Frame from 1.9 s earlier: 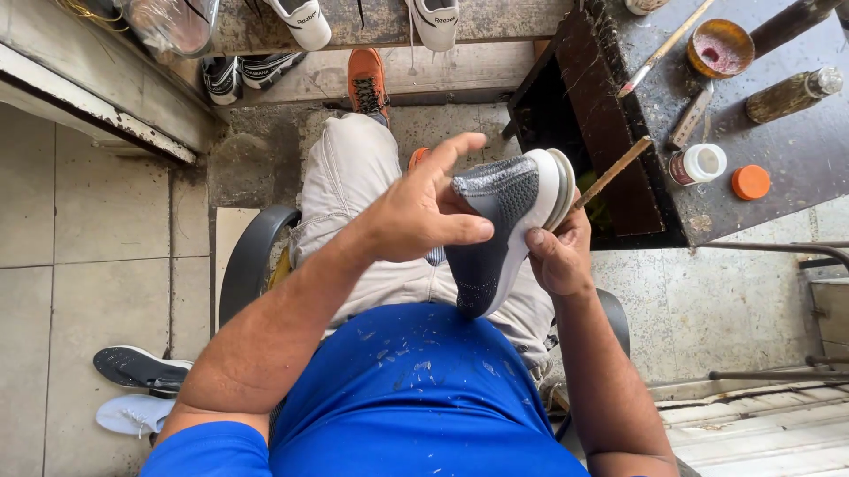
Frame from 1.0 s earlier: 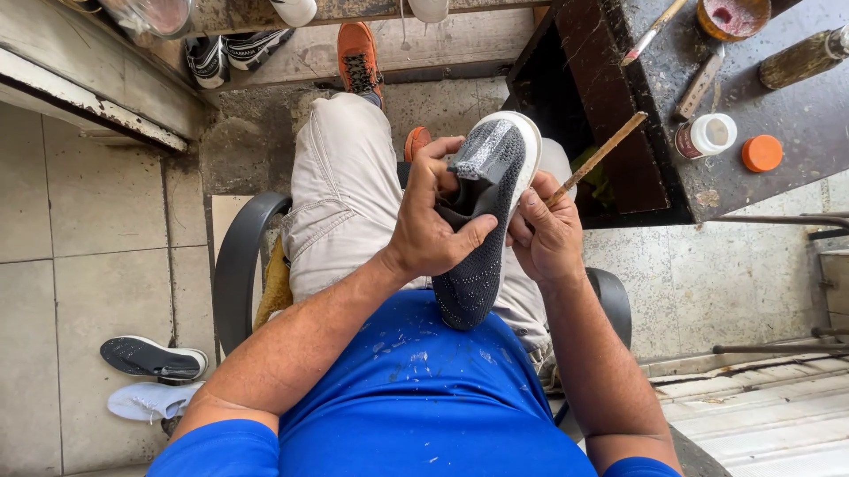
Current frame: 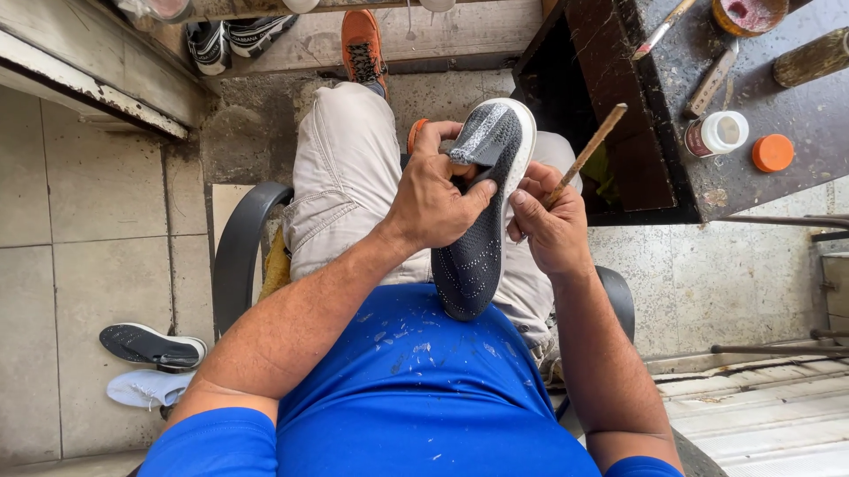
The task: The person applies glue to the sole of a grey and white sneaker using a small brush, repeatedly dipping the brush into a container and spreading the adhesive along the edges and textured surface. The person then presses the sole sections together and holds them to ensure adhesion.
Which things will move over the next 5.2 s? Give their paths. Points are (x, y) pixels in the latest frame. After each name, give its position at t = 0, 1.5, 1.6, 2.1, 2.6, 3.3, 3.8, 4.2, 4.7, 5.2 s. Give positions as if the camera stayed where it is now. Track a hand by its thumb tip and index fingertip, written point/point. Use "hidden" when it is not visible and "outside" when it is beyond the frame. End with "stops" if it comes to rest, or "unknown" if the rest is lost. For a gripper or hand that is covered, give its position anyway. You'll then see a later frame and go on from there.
grey knit sneaker with white sole: (486, 209) (464, 208) (464, 209) (464, 196) (450, 192) (478, 137) (520, 127) (518, 129) (480, 104) (455, 133)
wooden-handled glue brush: (573, 170) (529, 195) (536, 195) (576, 170) (550, 182) (560, 182) (570, 183) (569, 180) (617, 179) outside
left hand: (488, 186)/(472, 187) (483, 262)/(463, 221) (482, 240)/(462, 224) (460, 205)/(450, 213) (461, 249)/(484, 211) (444, 206)/(410, 169) (479, 222)/(487, 189) (517, 224)/(512, 228) (472, 178)/(461, 193) (454, 198)/(437, 208)
right hand: (512, 194)/(512, 164) (492, 231)/(492, 202) (491, 233)/(492, 200) (581, 221)/(526, 215) (544, 215)/(491, 210) (534, 239)/(514, 194) (516, 253)/(533, 187) (523, 252)/(526, 191) (594, 178)/(550, 192) (817, 182)/(812, 166)

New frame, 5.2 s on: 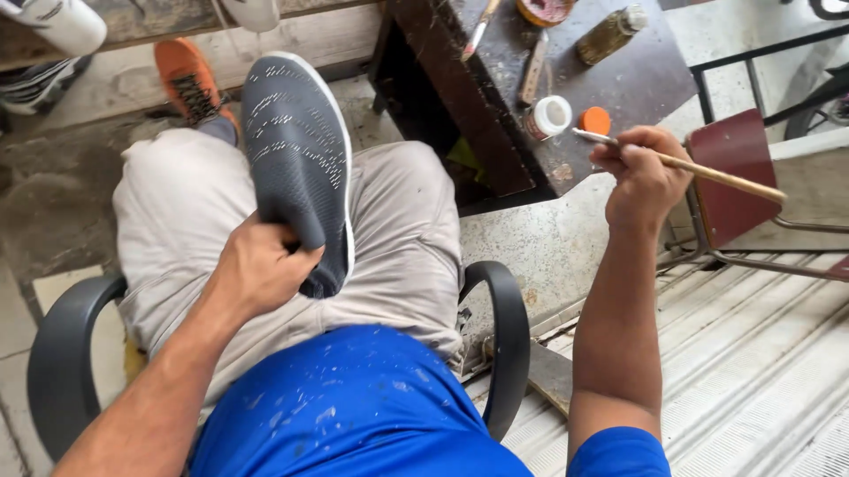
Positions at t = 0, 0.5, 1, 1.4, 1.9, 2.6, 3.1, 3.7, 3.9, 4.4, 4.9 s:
grey knit sneaker with white sole: (300, 172) (301, 177) (295, 173) (320, 163) (317, 174) (326, 177) (329, 184) (335, 188) (334, 190) (331, 196) (336, 200)
wooden-handled glue brush: (679, 163) (606, 106) (634, 122) (545, 231) (491, 272) (506, 276) (489, 290) (479, 320) (487, 306) (495, 298) (493, 310)
left hand: (318, 241)/(305, 254) (316, 249)/(313, 250) (310, 244)/(312, 248) (318, 246)/(312, 265) (308, 268)/(308, 277) (317, 274)/(324, 276) (317, 276)/(321, 280) (320, 279)/(316, 287) (321, 282)/(319, 287) (321, 282)/(314, 291) (322, 281)/(315, 293)
right hand: (625, 153)/(618, 141) (574, 106)/(580, 104) (613, 111)/(622, 115) (541, 228)/(523, 226) (392, 282)/(413, 287) (409, 259)/(432, 262) (387, 288)/(411, 293) (378, 303)/(391, 319) (386, 285)/(402, 300) (398, 280)/(420, 289) (380, 293)/(401, 306)

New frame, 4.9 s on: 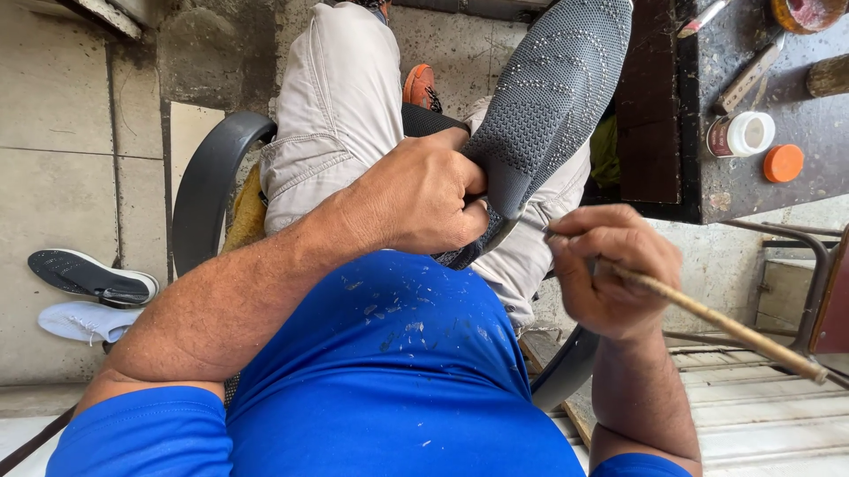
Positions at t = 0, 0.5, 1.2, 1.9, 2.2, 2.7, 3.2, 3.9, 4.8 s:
grey knit sneaker with white sole: (536, 126) (529, 130) (537, 128) (527, 129) (503, 134) (507, 131) (520, 149) (598, 131) (569, 118)
wooden-handled glue brush: (683, 299) (690, 278) (649, 266) (596, 239) (646, 226) (571, 185) (576, 194) (586, 204) (601, 185)
left hand: (483, 201)/(464, 210) (475, 208)/(464, 214) (477, 208)/(462, 212) (475, 201)/(463, 205) (463, 199)/(444, 209) (462, 217)/(503, 208) (465, 204)/(503, 199) (556, 224)/(573, 200) (518, 247)/(559, 123)
right hand: (550, 234)/(570, 256) (564, 217)/(589, 238) (529, 243)/(556, 251) (510, 241)/(525, 244) (576, 235)/(572, 226) (562, 207)/(534, 166) (566, 214)/(521, 181) (559, 211)/(585, 163) (582, 200)/(579, 157)

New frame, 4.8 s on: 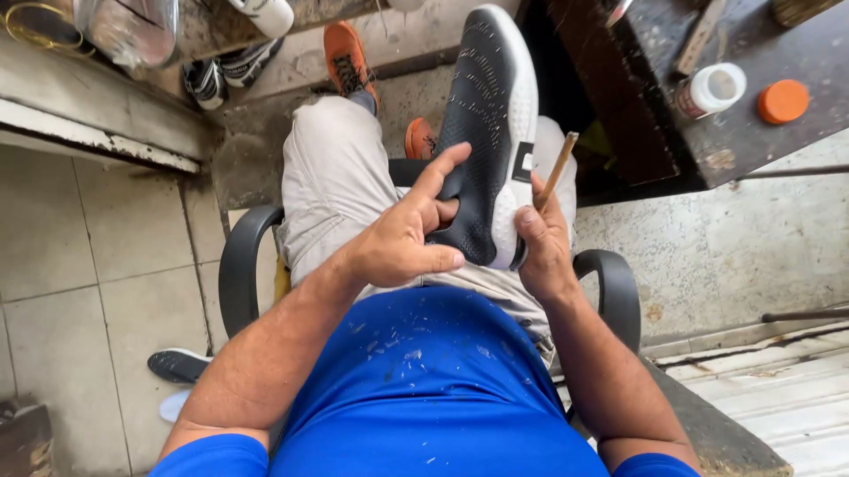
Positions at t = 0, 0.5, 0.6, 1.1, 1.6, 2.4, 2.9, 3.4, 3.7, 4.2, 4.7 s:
grey knit sneaker with white sole: (487, 139) (495, 141) (493, 139) (488, 142) (488, 142) (450, 184) (445, 190) (432, 205) (445, 210) (467, 174) (463, 183)
wooden-handled glue brush: (549, 186) (552, 177) (552, 173) (542, 182) (541, 180) (499, 217) (499, 211) (470, 224) (493, 226) (516, 195) (521, 185)
left hand: (466, 264)/(471, 148) (458, 268)/(487, 143) (465, 266)/(486, 138) (465, 232)/(447, 98) (460, 246)/(447, 126) (428, 249)/(419, 195) (433, 263)/(425, 208) (431, 257)/(424, 203) (435, 258)/(424, 189) (443, 271)/(429, 173) (455, 304)/(455, 186)
right hand: (530, 204)/(526, 166) (537, 190)/(527, 164) (539, 187)/(526, 162) (527, 201)/(524, 170) (524, 199)/(521, 171) (460, 250)/(464, 231) (467, 261)/(464, 244) (448, 290)/(441, 202) (467, 258)/(468, 189) (483, 220)/(500, 182) (506, 214)/(486, 173)

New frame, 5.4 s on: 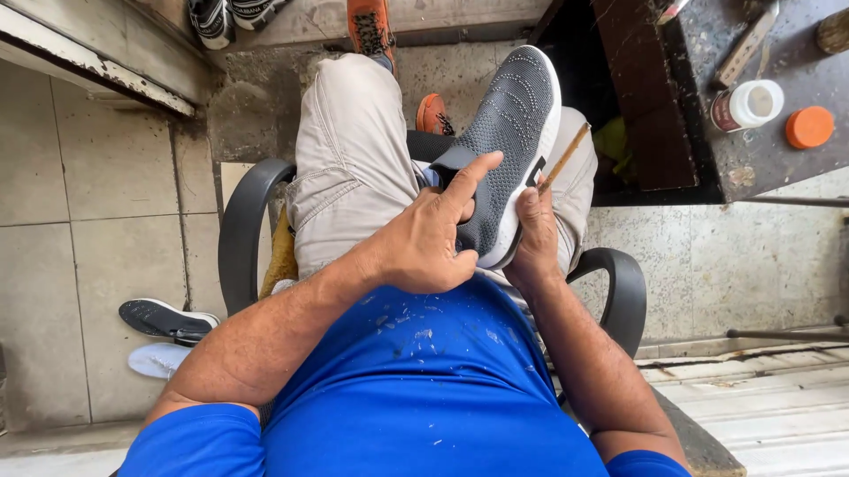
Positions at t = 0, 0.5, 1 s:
grey knit sneaker with white sole: (504, 159) (511, 151) (522, 144)
left hand: (472, 258)/(498, 156) (487, 244)/(491, 162) (480, 247)/(506, 159)
right hand: (532, 186)/(525, 156) (522, 186)/(534, 164) (540, 169)/(544, 151)

